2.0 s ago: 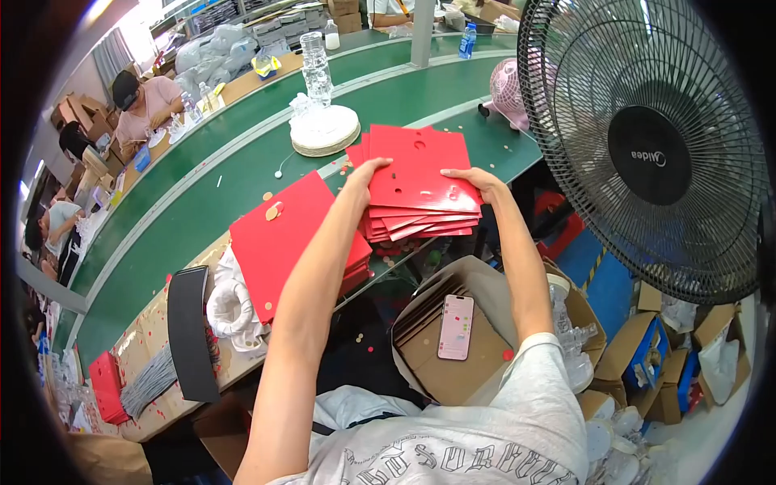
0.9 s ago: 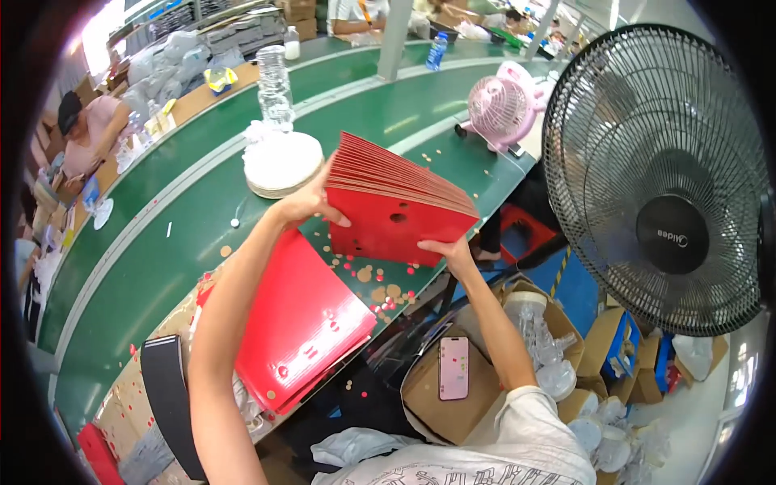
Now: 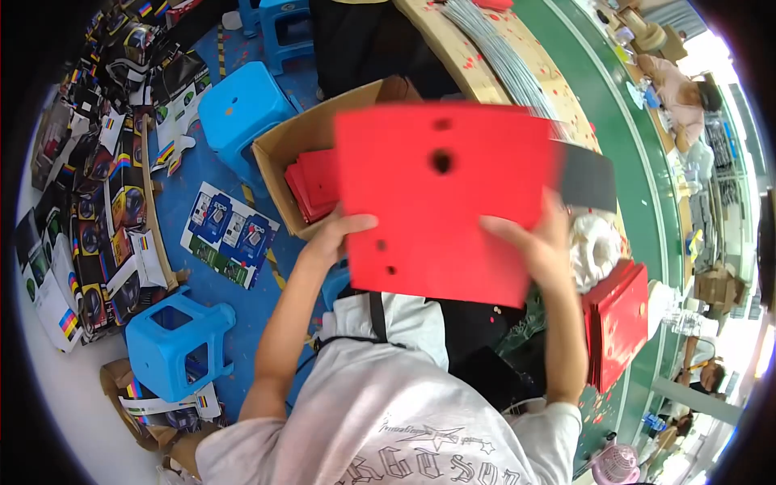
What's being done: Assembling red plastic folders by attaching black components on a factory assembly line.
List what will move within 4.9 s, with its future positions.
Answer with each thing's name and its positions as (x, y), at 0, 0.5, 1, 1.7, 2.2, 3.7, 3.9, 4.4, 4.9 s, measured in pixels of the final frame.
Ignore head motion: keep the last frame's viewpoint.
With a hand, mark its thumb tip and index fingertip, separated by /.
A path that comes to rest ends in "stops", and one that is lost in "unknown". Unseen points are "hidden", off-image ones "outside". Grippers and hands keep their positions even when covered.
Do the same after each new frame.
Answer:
stack of red punched sheets: (443, 200) (361, 184) (351, 181) (450, 171) stops
black adhesive foam sheet: (584, 178) (584, 178) (584, 178) (584, 178) (580, 227) (562, 299) (558, 303) (556, 311) (535, 314)
left hand: (371, 219)/(381, 192) (343, 178)/(334, 174) (364, 170)/(362, 168) (585, 155)/(576, 114) (622, 221)/(622, 205) (622, 300)/(609, 291) (615, 307)/(604, 300) (606, 308)/(596, 300) (576, 331)/(578, 326)
right hand: (485, 220)/(508, 176) (379, 164)/(381, 151) (400, 221)/(400, 206) (622, 357)/(635, 353) (629, 275)/(656, 271) (615, 320)/(629, 314) (605, 326)/(615, 320) (607, 331)/(613, 331) (612, 321)/(613, 319)

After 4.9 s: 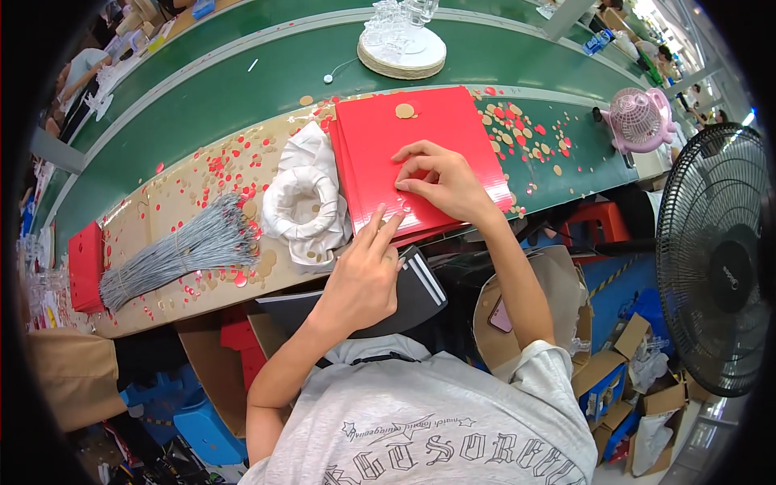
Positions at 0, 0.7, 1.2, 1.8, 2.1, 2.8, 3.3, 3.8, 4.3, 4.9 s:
black adhesive foam sheet: (364, 303) (362, 292) (365, 288) (360, 290) (393, 282) (353, 283) (346, 300) (335, 296) (352, 294) (382, 279)
glossy red sheet: (418, 158) (418, 158) (418, 158) (421, 161) (440, 139) (522, 164) stops
small black foam pad: (396, 187) (395, 185) (395, 185) (395, 185) (413, 166) hidden hidden hidden hidden hidden
brown cardboard disc: (405, 110) (405, 109) (419, 80) hidden hidden hidden hidden hidden hidden hidden
left hand: (391, 266)/(386, 259) (403, 259)/(394, 243) (403, 257)/(396, 244) (405, 257)/(395, 245) (399, 257)/(399, 251) (364, 218)/(361, 225) (375, 225)/(371, 235) (389, 250)/(383, 250) (407, 247)/(398, 239) (412, 246)/(404, 242)
right hand: (402, 183)/(401, 178) (420, 142)/(417, 119) (420, 109)/(418, 79) (422, 116)/(412, 86) (441, 78)/(436, 54) (426, 218)/(411, 195) (398, 253)/(398, 244) (415, 176)/(412, 170) (395, 177)/(395, 171) (425, 132)/(421, 113)

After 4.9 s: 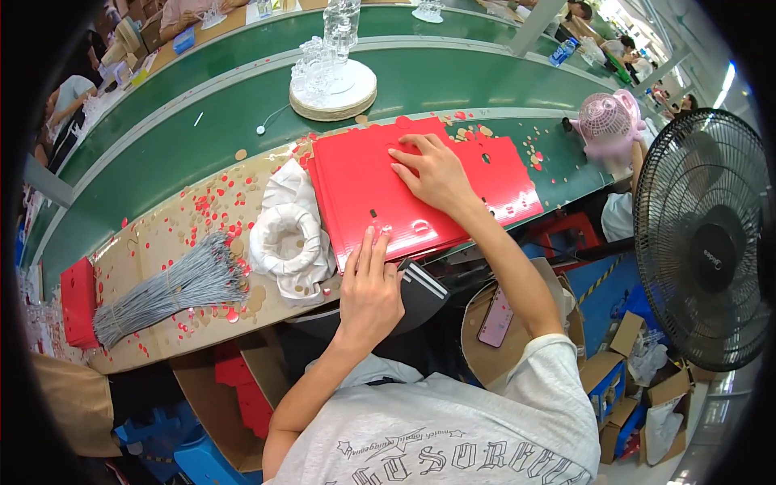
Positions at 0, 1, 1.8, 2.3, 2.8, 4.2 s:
black adhesive foam sheet: (370, 309) (388, 312) (343, 319) (317, 343) (333, 338) (373, 317)
glossy red sheet: (390, 192) (485, 133) (501, 197) stops
small black foam pad: (372, 213) (464, 147) hidden hidden hidden hidden
small black foam pad: hidden hidden hidden hidden (380, 293) (375, 218)
left hand: (395, 276)/(387, 272) (339, 286)/(344, 283) (326, 253)/(324, 268) (355, 260)/(348, 277) (359, 258)/(353, 275) (391, 278)/(384, 276)
right hand: (400, 166)/(395, 148) (483, 90)/(483, 76) (429, 163)/(425, 147) (379, 296)/(375, 285) (388, 296)/(387, 286) (398, 157)/(391, 142)

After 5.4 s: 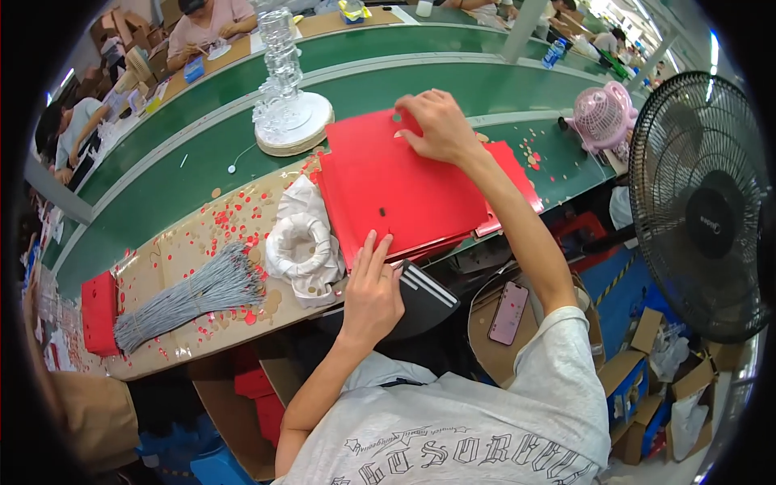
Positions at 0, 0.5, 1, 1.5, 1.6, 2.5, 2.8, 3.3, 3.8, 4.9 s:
black adhesive foam sheet: (394, 315) (366, 314) (368, 309) (364, 320) (365, 321) (380, 318) (380, 316) (379, 314) (381, 314) (389, 313)
glossy red sheet: (404, 179) (505, 180) (500, 184) stops
small black foam pad: (382, 211) (498, 197) hidden hidden hidden hidden hidden hidden hidden hidden
left hand: (395, 272)/(388, 269) (327, 261)/(327, 281) (353, 247)/(349, 259) (365, 247)/(361, 264) (367, 247)/(363, 264) (395, 269)/(387, 270) (396, 271)/(386, 262) (401, 271)/(389, 252) (401, 269)/(389, 259) (405, 272)/(394, 262)
right hand: (402, 133)/(399, 112) (497, 151)/(486, 133) (415, 248)/(397, 230) (401, 289)/(393, 275) (401, 290)/(390, 276) (377, 218)/(374, 211) (399, 181)/(394, 164) (393, 159)/(387, 124) (393, 154)/(375, 116) (403, 136)/(395, 115)

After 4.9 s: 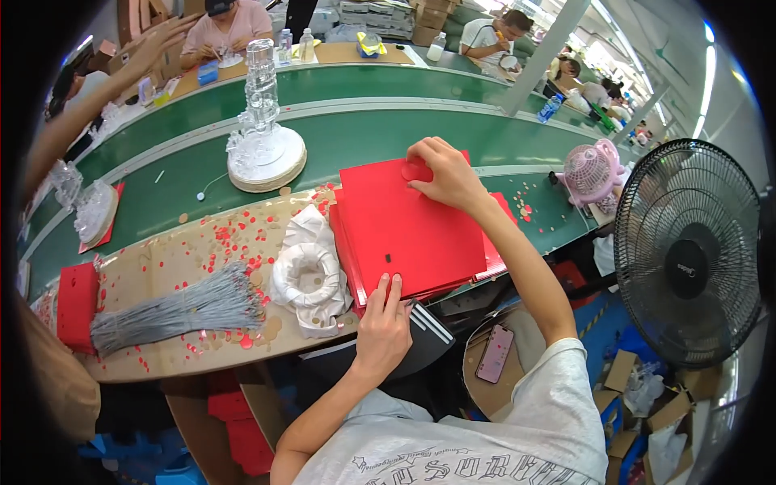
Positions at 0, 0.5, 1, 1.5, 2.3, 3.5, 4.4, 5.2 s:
black adhesive foam sheet: (388, 348) (398, 356) (393, 369) (394, 350) (364, 359) (386, 342) (380, 343) (396, 338)
glossy red sheet: (410, 228) (437, 207) (483, 235) (494, 230) stops
glossy red sheet: hidden (368, 242) (368, 242) (368, 242) (368, 242) (368, 242) (403, 253) (405, 209)
small black foam pad: (388, 258) (418, 234) (472, 251) hidden hidden hidden hidden hidden
small black foam pad: hidden hidden hidden hidden (385, 346) (385, 251) (388, 254) (392, 243)
left hand: (406, 310)/(395, 300) (406, 331)/(397, 334) (366, 328)/(363, 339) (373, 297)/(366, 312) (358, 303)/(356, 317) (399, 312)/(390, 313) (406, 310)/(393, 314) (401, 298)/(395, 299)
right hand: (414, 181)/(411, 160) (456, 163)/(453, 134) (475, 211)/(466, 197) (461, 255)/(455, 239) (395, 347)/(391, 340) (406, 219)/(399, 206) (397, 183)/(396, 167) (417, 178)/(413, 149)

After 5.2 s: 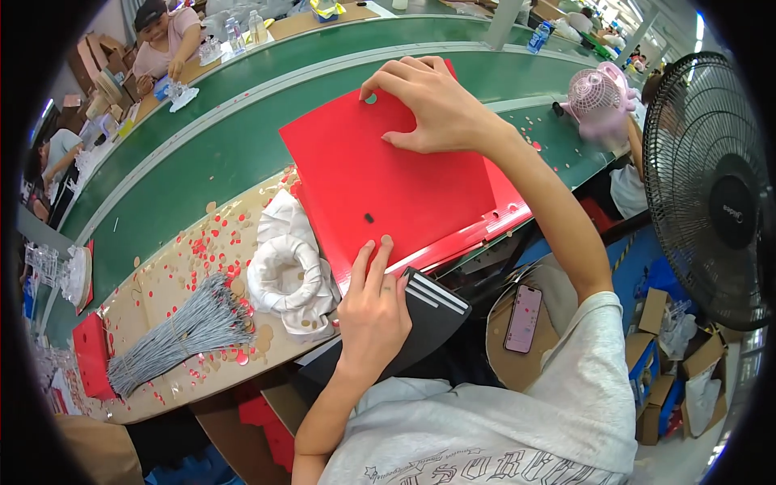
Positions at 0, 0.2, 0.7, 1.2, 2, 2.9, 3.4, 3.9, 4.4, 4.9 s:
black adhesive foam sheet: (398, 330) (398, 332) (414, 336) (386, 349) (358, 351) (378, 342) (382, 338) (380, 337) (386, 340) (392, 353)
glossy red sheet: (388, 170) (387, 171) (411, 149) (482, 181) (492, 175) stops
glossy red sheet: hidden hidden (385, 210) (385, 210) (385, 210) (385, 210) (385, 210) (389, 216) (382, 193) (497, 164)
small black foam pad: (369, 218) (369, 219) (388, 186) (477, 202) hidden hidden hidden hidden hidden hidden
small black foam pad: hidden hidden hidden hidden (402, 334) (367, 237) (367, 239) (371, 242) (365, 237) (489, 187)
left hand: (396, 280)/(390, 283) (401, 282)/(389, 283) (391, 297)/(384, 305) (329, 299)/(333, 324) (344, 281)/(347, 298) (392, 292)/(377, 295) (396, 295)/(385, 298) (398, 295)/(385, 298) (397, 293)/(388, 301) (346, 310)/(353, 311)
right hand: (387, 131)/(372, 97) (391, 128)/(378, 93) (409, 73)/(398, 46) (479, 156)/(462, 138) (409, 331)/(400, 321) (370, 232)/(369, 228) (384, 187)/(379, 166) (378, 162)/(367, 142) (380, 126)/(370, 106) (491, 135)/(486, 124)

